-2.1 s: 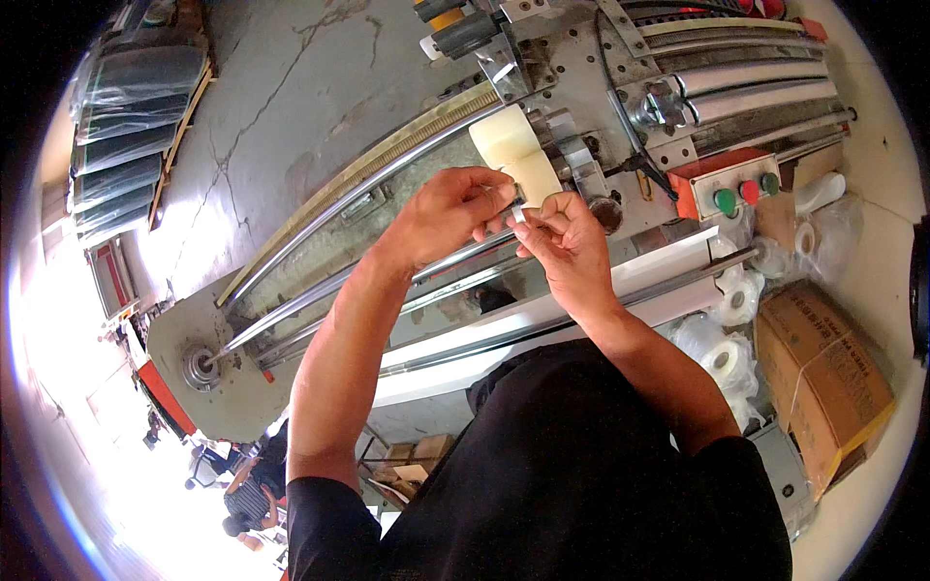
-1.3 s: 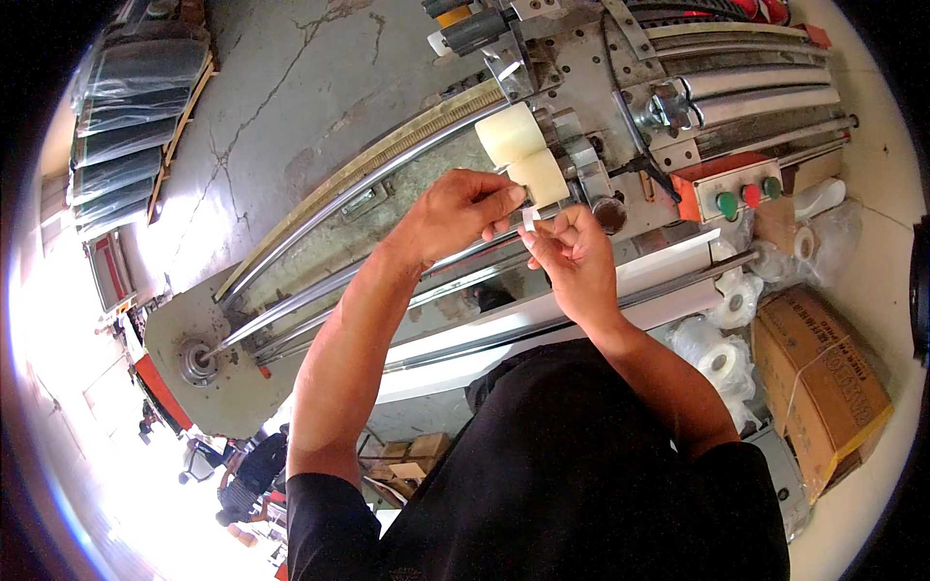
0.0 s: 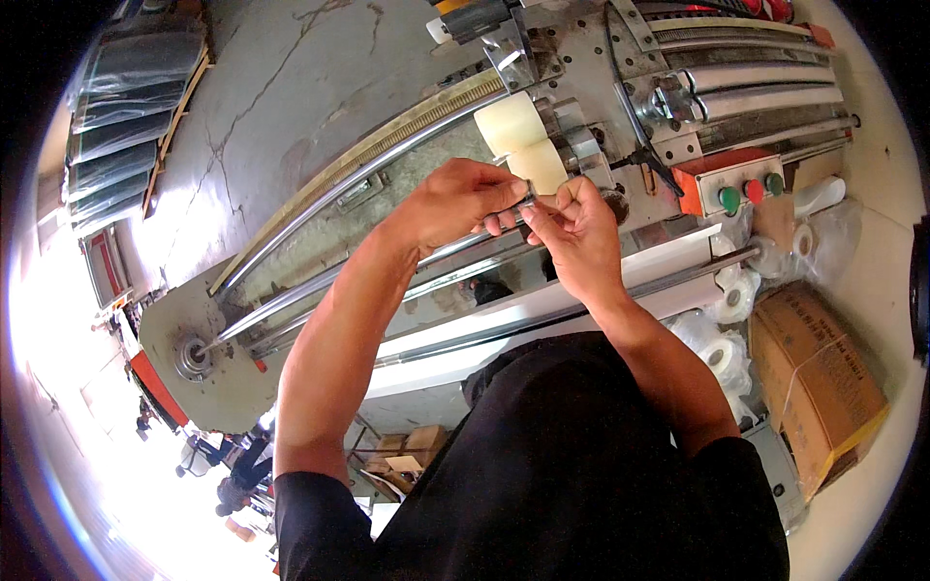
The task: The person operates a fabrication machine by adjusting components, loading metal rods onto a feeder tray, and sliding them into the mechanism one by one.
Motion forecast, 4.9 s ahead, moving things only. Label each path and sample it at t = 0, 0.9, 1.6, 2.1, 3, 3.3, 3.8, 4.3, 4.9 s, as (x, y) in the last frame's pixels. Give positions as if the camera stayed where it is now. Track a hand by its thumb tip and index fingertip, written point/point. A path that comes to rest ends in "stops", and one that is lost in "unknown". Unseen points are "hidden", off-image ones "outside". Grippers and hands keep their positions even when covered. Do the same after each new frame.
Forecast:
long metal rod with dark wrapping: (323, 280) (335, 271) (323, 272) (327, 271) (333, 265) (341, 256) (356, 258) (354, 256) (376, 243)
small white tape roll: hidden (528, 177) (520, 166) (524, 176) (551, 206) (557, 236) (603, 259) hidden hidden
left hand: (528, 185)/(526, 199) (523, 188)/(523, 202) (506, 176)/(487, 185) (503, 180)/(487, 182) (513, 177)/(506, 173) (525, 180)/(519, 190) (521, 194)/(510, 184) (527, 191)/(512, 178) (305, 211)/(263, 212)
right hand: (527, 209)/(552, 203) (549, 165)/(553, 171) (555, 129)/(543, 146) (555, 149)/(540, 164) (555, 182)/(533, 174) (527, 203)/(530, 216) (608, 276)/(607, 245) (616, 237)/(616, 221) (425, 222)/(421, 213)

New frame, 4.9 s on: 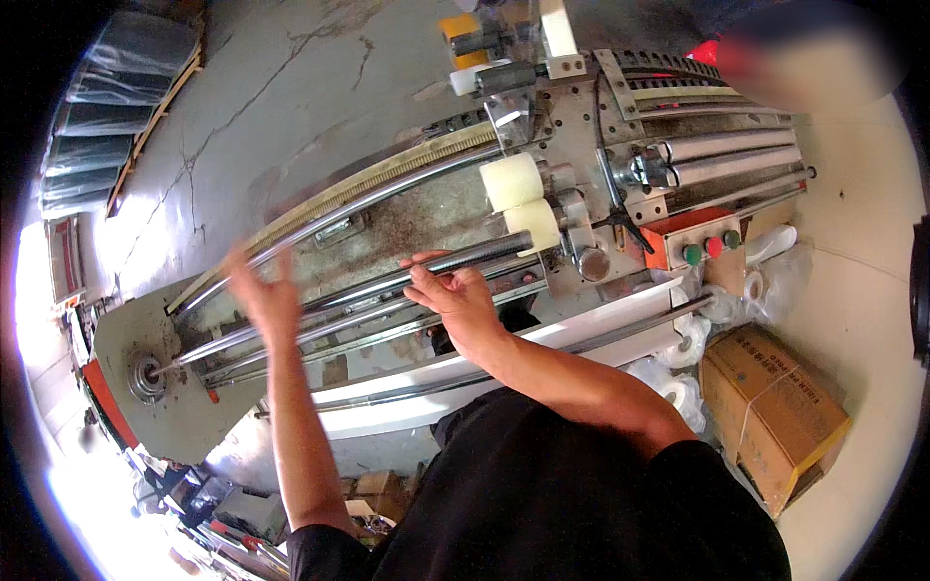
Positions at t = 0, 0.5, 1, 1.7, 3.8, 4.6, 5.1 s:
long metal rod with dark wrapping: (371, 288) (348, 307) (452, 379) (523, 351) (496, 366) stops
strip of clear film: hidden hidden hidden (482, 206) (501, 223) (413, 167) (480, 255)
left hand: (287, 248)/(243, 243) (240, 325)/(246, 326) (416, 379)/(418, 376) (405, 356)/(413, 372) (497, 178)/(503, 171) (420, 171)/(426, 165) (465, 264)/(478, 258)
right hand: (416, 271)/(410, 262) (593, 230)/(575, 226) (685, 279)/(675, 279) (653, 285)/(650, 302) (621, 167)/(619, 165) (524, 419)/(507, 417) (610, 239)/(613, 226)

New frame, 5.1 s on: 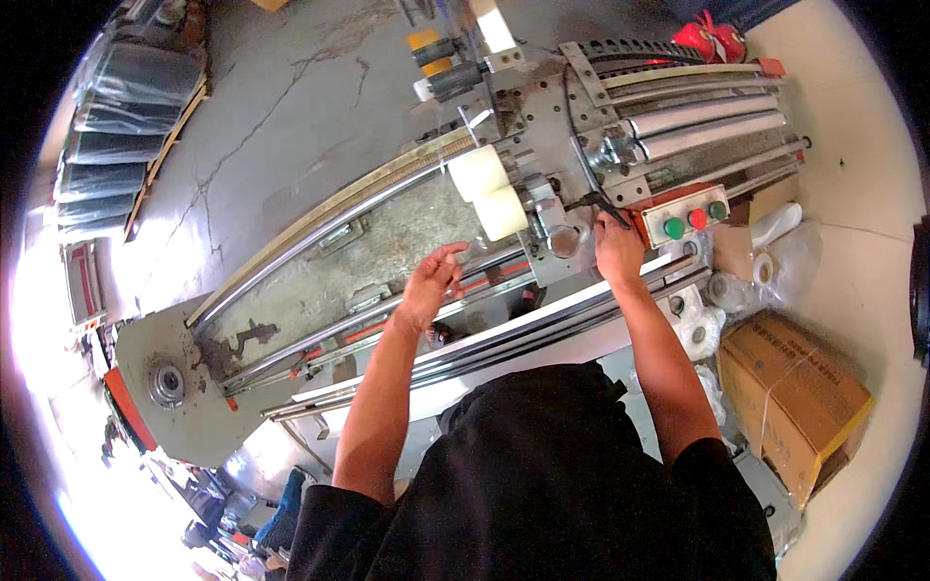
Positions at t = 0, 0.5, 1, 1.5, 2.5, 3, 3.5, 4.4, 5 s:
long metal rod with dark wrapping: (487, 353) (487, 353) (487, 353) (487, 353) (487, 353) (487, 353) (487, 353) (399, 373) (390, 374)
strip of clear film: (468, 247) (457, 269) (460, 266) (473, 310) hidden hidden hidden hidden hidden
left hand: (453, 256)/(467, 250) (455, 286)/(470, 296) (461, 285)/(477, 295) (468, 325)/(484, 331) (506, 414)/(517, 412) (538, 409)/(538, 402) (535, 429)/(534, 423) (284, 404)/(275, 402) (274, 400)/(278, 394)
right hand: (599, 226)/(602, 214) (593, 285)/(600, 281) (483, 260)/(490, 271) (558, 292)/(556, 284) (574, 481)/(575, 469) (842, 447)/(844, 442) (825, 391)/(830, 383) (548, 309)/(552, 309) (530, 316)/(536, 319)

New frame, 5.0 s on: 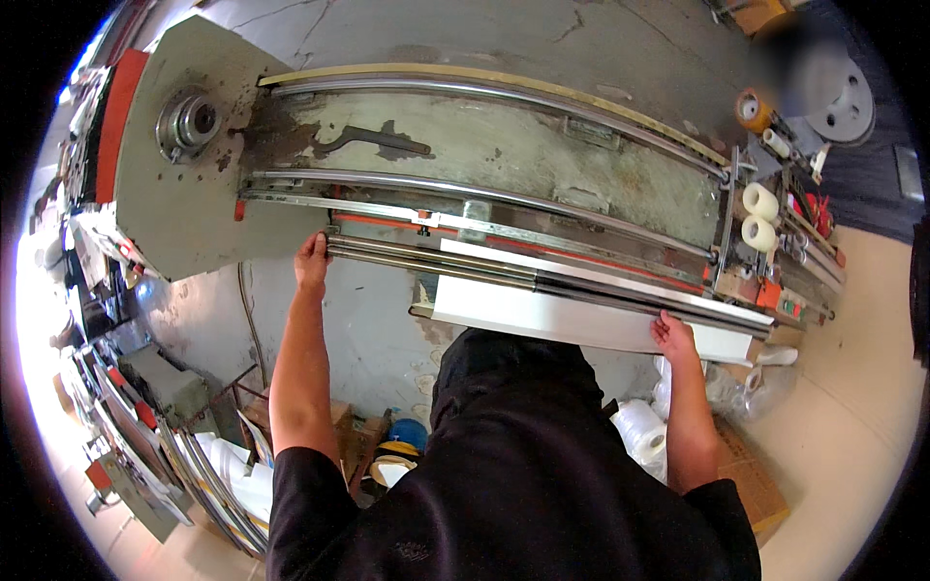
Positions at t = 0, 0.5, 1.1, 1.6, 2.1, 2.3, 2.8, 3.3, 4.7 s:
long metal rod with dark wrapping: (530, 286) (556, 288) stops
bundle of black and steel rods: hidden hidden (196, 489) (196, 489) (196, 489) (196, 489) (196, 489) (197, 493) (211, 472)
left hand: (321, 235)/(325, 232) (347, 273)/(336, 279) (343, 405)/(346, 399) (259, 432)/(263, 421) (161, 399)/(162, 390) (166, 406)/(168, 398) (166, 403)/(172, 393) (171, 412)/(175, 408) (170, 415)/(168, 411)
right hand: (662, 309)/(661, 314) (662, 295)/(658, 302) (354, 304)/(358, 306) (211, 374)/(215, 373) (150, 385)/(153, 385) (149, 394)/(153, 393) (152, 435)/(155, 435) (188, 489)/(191, 489) (226, 517)/(230, 515)

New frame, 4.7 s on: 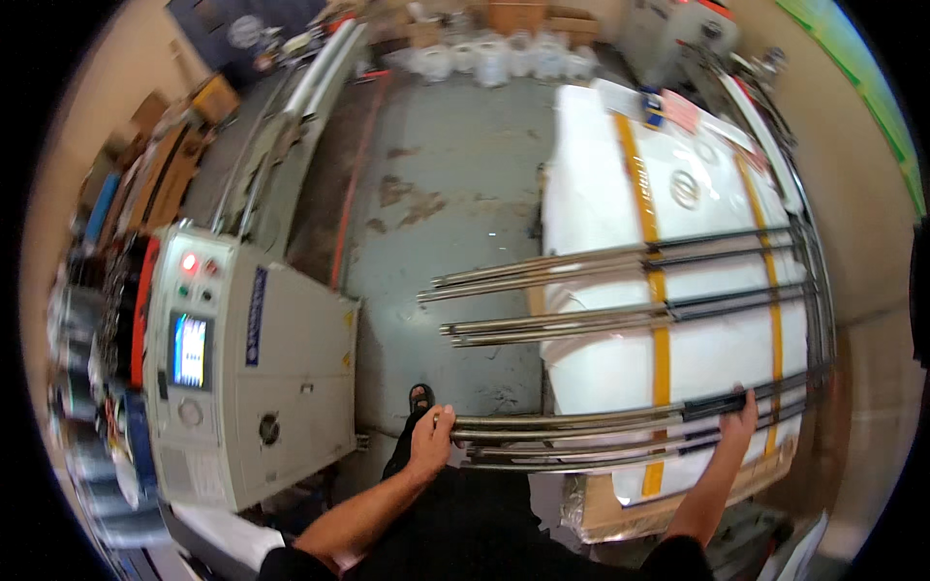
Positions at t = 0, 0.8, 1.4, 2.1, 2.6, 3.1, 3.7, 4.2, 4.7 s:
bundle of black and steel rods: (654, 415) (551, 363) (491, 167) (379, 131) (375, 123) (381, 122) (390, 113) stops
black and steel rod: hidden hidden hidden hidden hidden hidden (339, 87) (334, 71) (323, 44)
left hand: (452, 405)/(458, 425) (308, 308)/(314, 321) (297, 228)/(305, 230) (285, 240)/(290, 249) (287, 199)/(294, 206) (287, 177)/(296, 176) (299, 174)/(309, 189) (288, 164)/(293, 172) (283, 107)/(281, 115)
right hand: (758, 393)/(751, 389) (691, 305)/(680, 292) (502, 45)/(502, 49) (354, 55)/(352, 59) (349, 62)/(348, 66) (347, 64)/(352, 69) (345, 75)/(337, 78) (339, 61)/(332, 62) (321, 29)/(316, 31)

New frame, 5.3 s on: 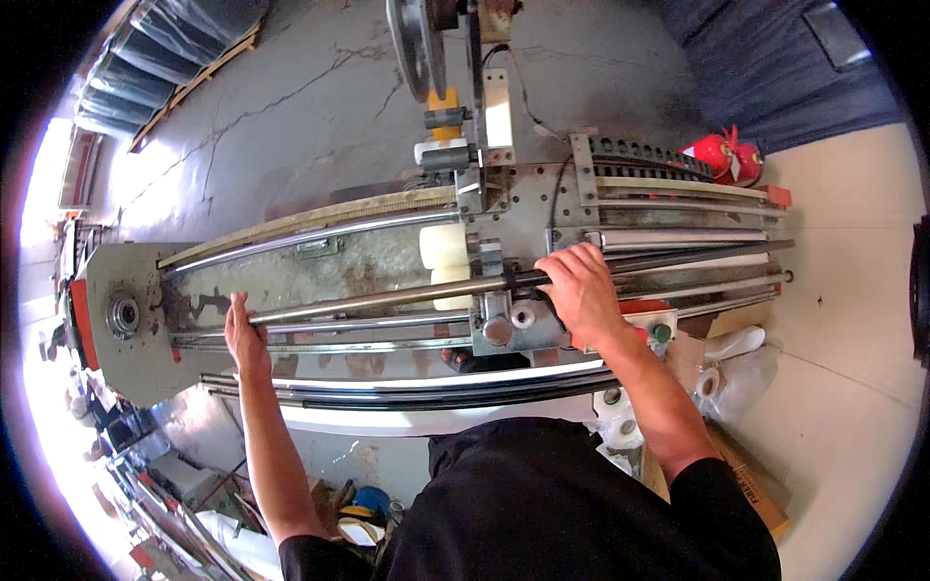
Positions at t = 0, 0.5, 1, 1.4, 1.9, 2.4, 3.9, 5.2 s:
black and steel rod: (501, 282) (478, 272) (478, 271) (477, 273) (476, 276) (488, 317) (478, 285) (478, 283)
left hand: (233, 297)/(246, 295) (247, 274)/(257, 283) (283, 242)/(270, 228) (449, 199)/(447, 195) (415, 296)/(417, 302) (433, 307)/(432, 312) (436, 303)/(432, 265) (405, 291)/(396, 272)
right hand: (543, 286)/(541, 266) (519, 272)/(516, 254) (526, 273)/(520, 253) (521, 278)/(516, 254) (521, 280)/(517, 256) (535, 315)/(525, 292) (527, 290)/(521, 266) (523, 285)/(519, 262)

